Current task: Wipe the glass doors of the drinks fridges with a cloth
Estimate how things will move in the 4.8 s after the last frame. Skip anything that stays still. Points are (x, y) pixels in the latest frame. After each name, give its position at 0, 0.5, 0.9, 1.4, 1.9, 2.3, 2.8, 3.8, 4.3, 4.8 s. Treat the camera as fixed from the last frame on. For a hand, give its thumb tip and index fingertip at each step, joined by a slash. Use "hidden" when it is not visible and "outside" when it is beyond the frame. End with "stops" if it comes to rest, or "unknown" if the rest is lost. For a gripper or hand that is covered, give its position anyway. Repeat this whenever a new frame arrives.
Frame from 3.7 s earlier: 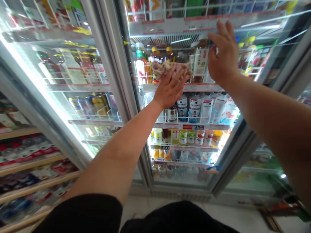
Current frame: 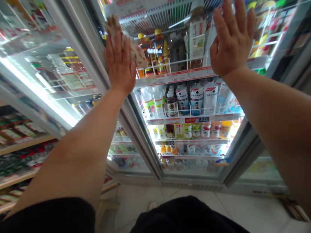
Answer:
beige patterned cloth: (125, 43) (145, 63) (166, 90) (182, 88) (198, 73) (179, 18) (153, 30) (153, 79) (160, 82) (144, 93)
left hand: (133, 63)/(126, 38) (148, 82)/(150, 62) (160, 101)/(168, 89) (177, 99)/(185, 87) (190, 86)/(202, 68) (177, 44)/(178, 5) (157, 56)/(151, 22) (157, 90)/(153, 75) (164, 94)/(161, 77) (151, 103)/(146, 90)
right hand: (214, 43)/(214, 11) (214, 44)/(214, 10) (214, 43)/(214, 10) (215, 43)/(215, 10) (215, 41)/(214, 10) (214, 44)/(214, 11) (215, 43)/(215, 11) (198, 78)/(204, 53) stops

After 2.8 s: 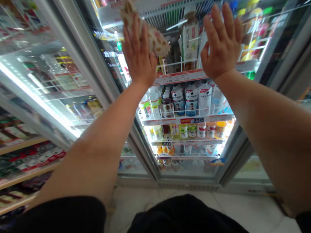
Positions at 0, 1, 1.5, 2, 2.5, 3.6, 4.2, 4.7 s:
beige patterned cloth: (147, 34) (148, 81) (155, 84) (139, 94) (137, 109) (147, 88) (181, 81) (180, 84)
left hand: (152, 58)/(146, 26) (152, 92)/(148, 77) (159, 95)/(156, 79) (146, 104)/(142, 91) (143, 116)/(136, 106) (153, 98)/(148, 84) (179, 100)/(180, 84) (156, 106)/(149, 95)
right hand: (207, 47)/(206, 17) (192, 80)/(196, 57) (193, 81)/(197, 57) (193, 81)/(196, 57) (191, 82)/(195, 59) (193, 81)/(195, 60) (181, 100)/(175, 87) (185, 93)/(179, 76)

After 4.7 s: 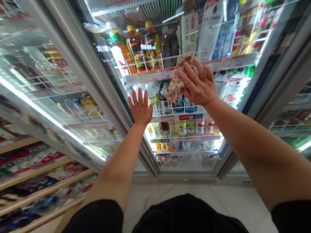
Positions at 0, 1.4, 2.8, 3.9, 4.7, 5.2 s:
beige patterned cloth: (179, 78) (203, 83) (240, 96) (204, 92) (195, 83) (196, 89)
right hand: (183, 87)/(178, 70) (197, 94)/(193, 78) (230, 105)/(248, 88) (189, 101)/(198, 82) (182, 98)/(176, 83) (185, 104)/(181, 91)

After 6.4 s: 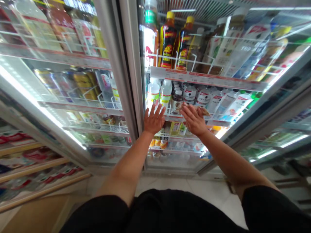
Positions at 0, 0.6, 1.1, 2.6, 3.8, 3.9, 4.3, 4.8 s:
beige patterned cloth: (193, 110) (193, 107) (197, 117) (249, 112) (181, 102) (182, 101) (170, 112) (163, 105)
left hand: (163, 118)/(165, 108) (163, 118)/(164, 109) (163, 118)/(165, 108) (161, 118)/(163, 108) (175, 123)/(177, 109) (181, 120)/(184, 106) (169, 117)/(177, 110) (167, 112)/(168, 101)
right hand: (184, 119)/(179, 111) (182, 116)/(179, 106) (187, 122)/(183, 115) (245, 111)/(261, 102) (172, 110)/(171, 94) (183, 107)/(185, 89) (221, 106)/(231, 93) (221, 107)/(228, 95)

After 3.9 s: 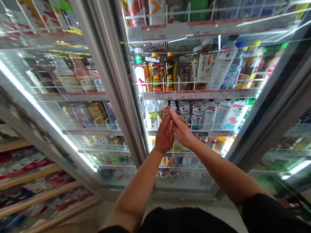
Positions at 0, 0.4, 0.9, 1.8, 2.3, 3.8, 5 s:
beige patterned cloth: (171, 118) (165, 128) (157, 123) (148, 138) (148, 126) (179, 124) (195, 126)
left hand: (174, 136)/(173, 123) (165, 133)/(171, 126) (162, 129)/(160, 120) (154, 141)/(146, 133) (155, 130)/(147, 120) (179, 129)/(184, 119) (193, 130)/(201, 122)
right hand: (173, 123)/(171, 108) (215, 116)/(222, 103) (216, 117)/(220, 105) stops

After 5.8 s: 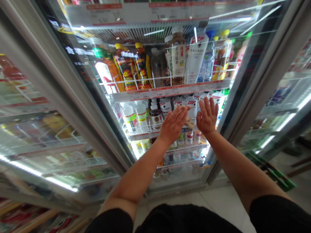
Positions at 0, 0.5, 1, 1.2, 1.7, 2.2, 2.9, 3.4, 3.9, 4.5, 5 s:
beige patterned cloth: (184, 117) (158, 106) (140, 117) (126, 114) (118, 127) (117, 110) (161, 113) (176, 112) (190, 111) (166, 102) (148, 120)
left hand: (179, 124)/(188, 114) (159, 113)/(156, 98) (142, 121)/(134, 107) (132, 122)/(123, 108) (126, 133)/(113, 122) (124, 118)/(111, 105) (161, 117)/(162, 103) (174, 116)/(180, 103) (187, 117)/(196, 104) (165, 109)/(166, 92) (150, 123)/(146, 110)

